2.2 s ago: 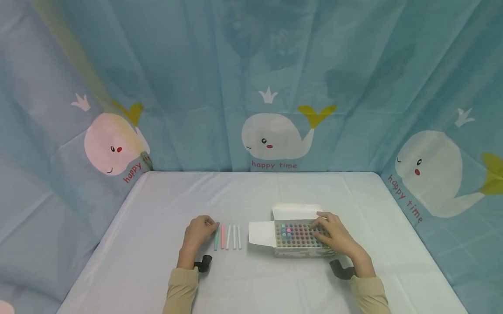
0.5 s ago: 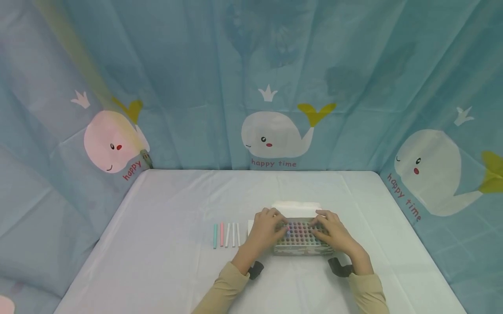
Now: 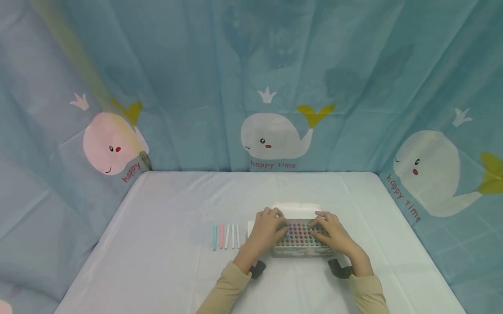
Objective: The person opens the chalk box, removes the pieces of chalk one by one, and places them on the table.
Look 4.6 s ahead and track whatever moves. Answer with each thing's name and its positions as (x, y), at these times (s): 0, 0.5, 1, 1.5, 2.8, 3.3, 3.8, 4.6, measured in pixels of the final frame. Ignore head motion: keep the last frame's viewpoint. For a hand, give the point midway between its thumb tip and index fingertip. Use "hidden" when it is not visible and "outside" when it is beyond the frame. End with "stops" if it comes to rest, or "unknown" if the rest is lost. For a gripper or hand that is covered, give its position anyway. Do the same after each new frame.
bright pink chalk stick: (287, 229) (286, 223) (263, 222) (233, 222) (209, 238) stops
left hand: (285, 229) (281, 215) (259, 211) (229, 210) (202, 228) (204, 221) (233, 217) (282, 234)

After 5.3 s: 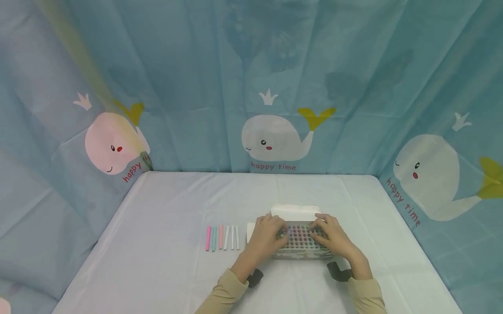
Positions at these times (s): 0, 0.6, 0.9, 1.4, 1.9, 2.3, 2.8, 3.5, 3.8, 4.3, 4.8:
blue chalk stick: (287, 235) (285, 229) (270, 229) (239, 223) (210, 228) (201, 237) stops
left hand: (283, 234) (278, 225) (265, 219) (235, 211) (207, 213) (196, 225) (196, 228) (199, 222) (207, 218) (232, 217) (262, 224)

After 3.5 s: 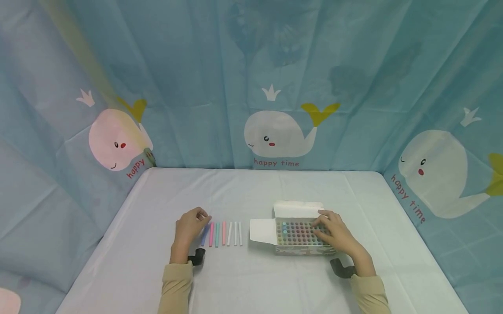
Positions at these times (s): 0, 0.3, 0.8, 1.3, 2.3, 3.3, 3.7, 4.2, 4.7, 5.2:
green chalk stick: (284, 224) (284, 224) (284, 224) (284, 224) (284, 224) (279, 217) (263, 217) (236, 217) (217, 224) (204, 232)
left hand: (202, 218) (210, 214) (235, 214) (264, 221) (279, 226) (273, 212) (256, 207) (231, 206) (213, 210) (200, 217)

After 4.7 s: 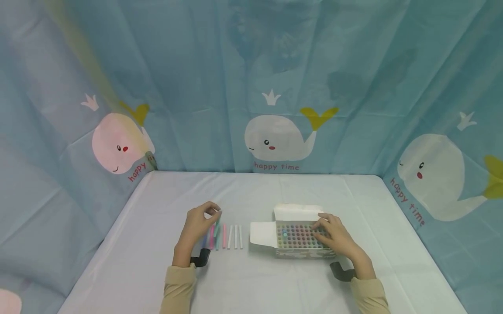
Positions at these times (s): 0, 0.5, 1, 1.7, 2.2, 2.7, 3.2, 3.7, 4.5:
green chalk stick: (218, 226) (204, 234) (200, 237) stops
left hand: (214, 213) (201, 219) (196, 225) (194, 222) (212, 218) (239, 220) (264, 226) (278, 231) (282, 227)

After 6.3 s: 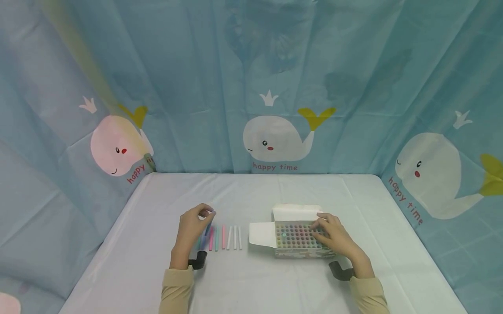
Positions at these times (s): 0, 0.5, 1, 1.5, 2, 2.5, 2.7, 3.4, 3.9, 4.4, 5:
blue chalk stick: (209, 227) (195, 238) stops
green chalk stick: (284, 235) (284, 235) (284, 235) (284, 235) (284, 235) (284, 235) (284, 235) (283, 231) (271, 222) (244, 218) (206, 219)
left hand: (208, 213) (190, 225) (189, 227) (216, 216) (262, 225) (281, 237) (281, 238) (281, 228) (268, 215) (242, 206) (202, 206)

